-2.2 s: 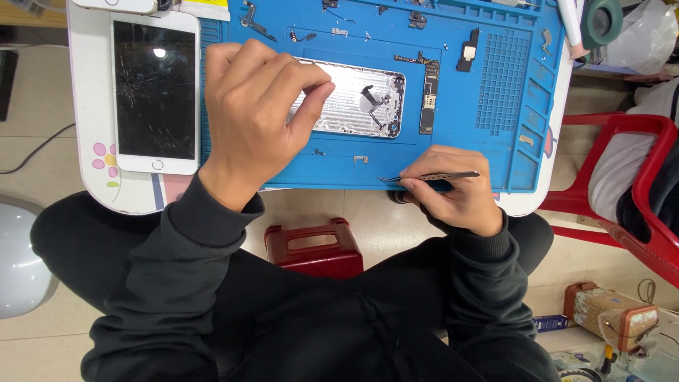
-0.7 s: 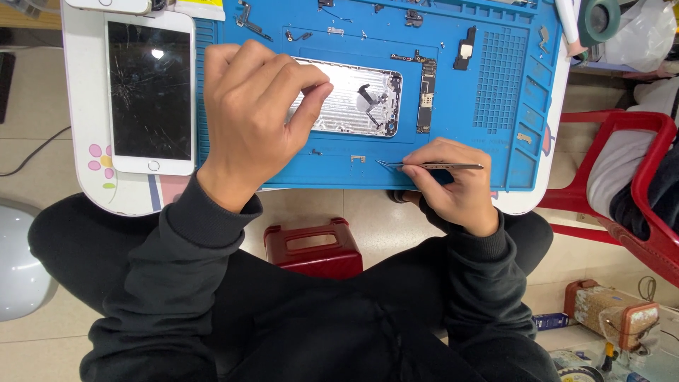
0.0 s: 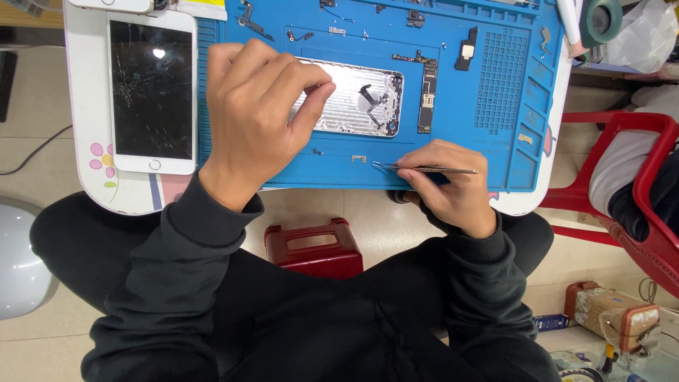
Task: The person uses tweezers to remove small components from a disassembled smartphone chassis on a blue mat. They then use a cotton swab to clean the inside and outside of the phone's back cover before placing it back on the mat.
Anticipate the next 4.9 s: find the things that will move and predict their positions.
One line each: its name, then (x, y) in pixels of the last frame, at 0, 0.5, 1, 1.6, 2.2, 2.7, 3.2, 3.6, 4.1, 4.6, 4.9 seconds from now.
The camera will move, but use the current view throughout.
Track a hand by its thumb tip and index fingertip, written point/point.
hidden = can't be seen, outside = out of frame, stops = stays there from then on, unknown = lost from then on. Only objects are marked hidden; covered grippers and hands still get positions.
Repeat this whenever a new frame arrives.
metal tweezers: (428, 169) (427, 173) (427, 171) (420, 172) (445, 159) (441, 134) (444, 131) (412, 165) (453, 131) (455, 125) (452, 120)
tiny dark phone component: hidden hidden hidden hidden hidden (371, 110) (377, 88) (372, 94) stops
left hand: (329, 72)/(320, 86) (330, 71)/(320, 87) (330, 70)/(321, 85) (328, 71)/(319, 84) (353, 102)/(352, 100) (366, 106)/(369, 79) (364, 92)/(371, 80) (372, 104)/(375, 85) (369, 94)/(376, 82) (370, 101)/(376, 87) (368, 100)/(375, 85)
right hand: (399, 170)/(399, 165) (397, 173)/(397, 172) (398, 173)/(398, 167) (392, 172)/(391, 168) (414, 153)/(416, 151) (424, 127)/(418, 121) (422, 117)/(425, 111) (382, 127)/(381, 129) (423, 116)/(423, 111) (427, 113)/(424, 112) (426, 110)/(424, 109)

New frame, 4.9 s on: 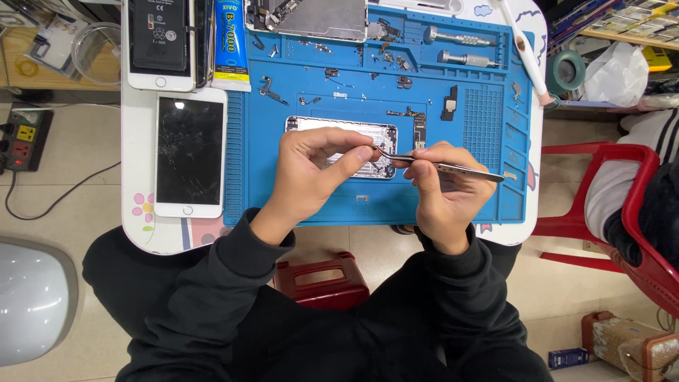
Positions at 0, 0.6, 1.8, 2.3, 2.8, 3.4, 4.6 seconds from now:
metal tweezers: (441, 167) (479, 132) (435, 77) (470, 96) (387, 106) (291, 77) (430, 152)
black flex cable: (371, 160) (371, 160) hidden (377, 144) (341, 127) (259, 97) (264, 107)
tiny dark phone component: (376, 149) (417, 128) (395, 102) hidden hidden hidden hidden
left hand: (370, 154)/(375, 141) (365, 142)/(374, 138) (372, 150)/(376, 150) (377, 144)/(375, 143) (340, 137)/(344, 131) (189, 103)/(186, 94) (356, 179)/(361, 147)
right hand: (419, 159)/(417, 157) (453, 120)/(448, 120) (409, 81)/(405, 88) (449, 90)/(434, 82) (354, 120)/(365, 113) (275, 89)/(271, 78) (415, 152)/(414, 138)

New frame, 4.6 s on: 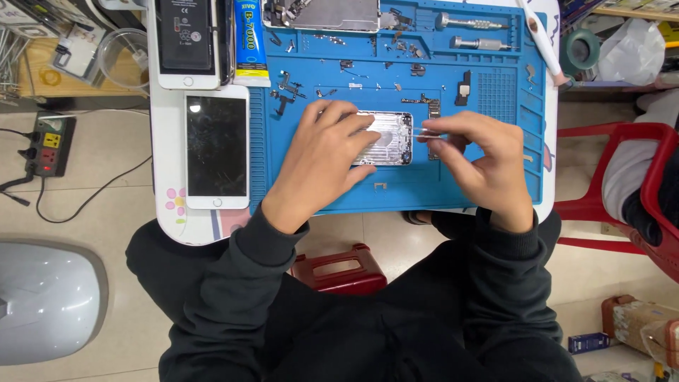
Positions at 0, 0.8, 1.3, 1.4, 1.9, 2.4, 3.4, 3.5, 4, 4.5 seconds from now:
metal tweezers: (446, 136) (425, 173) (426, 168) (425, 167) (434, 124) (334, 38) (450, 147) (489, 129) (518, 93) (510, 111)
left hand: (373, 167)/(377, 135) (374, 169)/(371, 143) (374, 169)/(371, 142) (374, 168)/(370, 143) (375, 169)/(370, 141) (395, 186)/(391, 168) (507, 319)/(492, 330) (492, 297)/(486, 307) (438, 294)/(437, 284) (275, 306)/(269, 293)
right hand: (431, 137)/(430, 123) (425, 170)/(421, 167) (425, 167)/(420, 159) (423, 163)/(420, 160) (427, 121)/(422, 119) (321, 39)/(315, 35) (458, 154)/(461, 145) (494, 135)/(502, 131) (528, 100)/(532, 89) (551, 125)/(556, 111)

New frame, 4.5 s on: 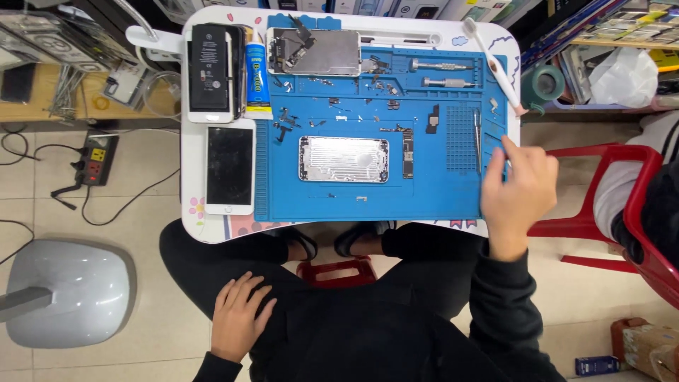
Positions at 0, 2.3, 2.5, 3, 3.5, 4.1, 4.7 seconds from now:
left hand: (273, 299)/(268, 287) (290, 316)/(295, 298) (285, 317)/(295, 300) (283, 322)/(301, 299) (291, 324)/(310, 298) (284, 322)/(298, 295) (264, 319)/(270, 285)
right hand: (502, 149)/(505, 138) (417, 302)/(410, 290) (412, 309)/(398, 296) (405, 324)/(395, 301) (408, 306)/(402, 293) (417, 306)/(404, 296) (427, 303)/(415, 287)

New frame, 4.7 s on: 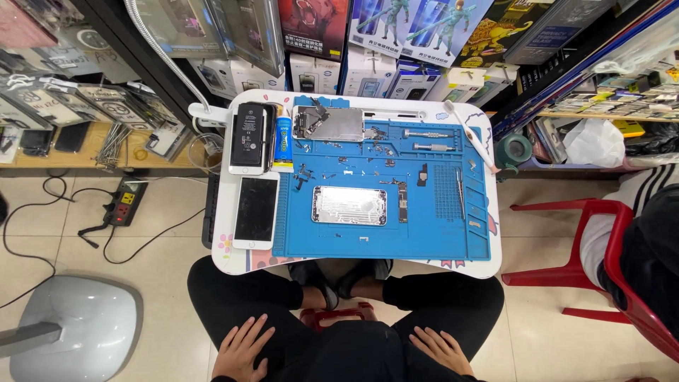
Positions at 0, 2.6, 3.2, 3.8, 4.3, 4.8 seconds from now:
white toothbrush: (472, 137) (472, 137) (472, 137) (472, 137) (472, 133) (488, 119)

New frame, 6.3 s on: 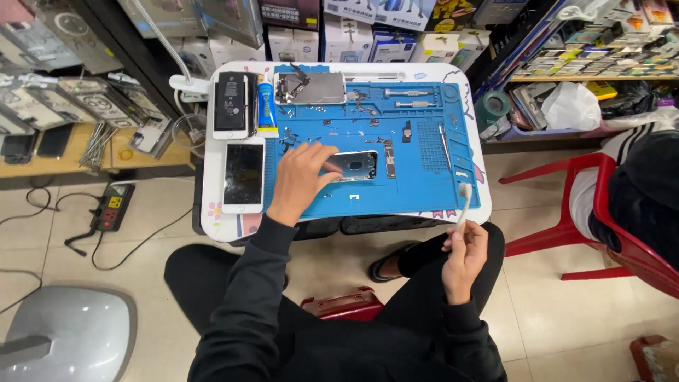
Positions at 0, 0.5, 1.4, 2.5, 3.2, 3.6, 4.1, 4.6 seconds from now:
silver phone back cover: (343, 167) (343, 167) (323, 111) (266, 134) (268, 133) (265, 134) (261, 137) (267, 138)
white toothbrush: (462, 218) (430, 230) (406, 150) (336, 175) (346, 165) (341, 173) stops
left hand: (339, 176)/(337, 153) (331, 169)/(333, 163) (321, 120)/(314, 99) (254, 135)/(278, 109) (239, 148)/(285, 113) (231, 152)/(280, 117) (228, 158)/(276, 119) (236, 157)/(284, 118)
right hand: (459, 233)/(464, 222) (430, 243)/(433, 233) (413, 167)/(408, 151) (349, 183)/(340, 177) (359, 175)/(353, 164) (355, 183)/(349, 170) stops

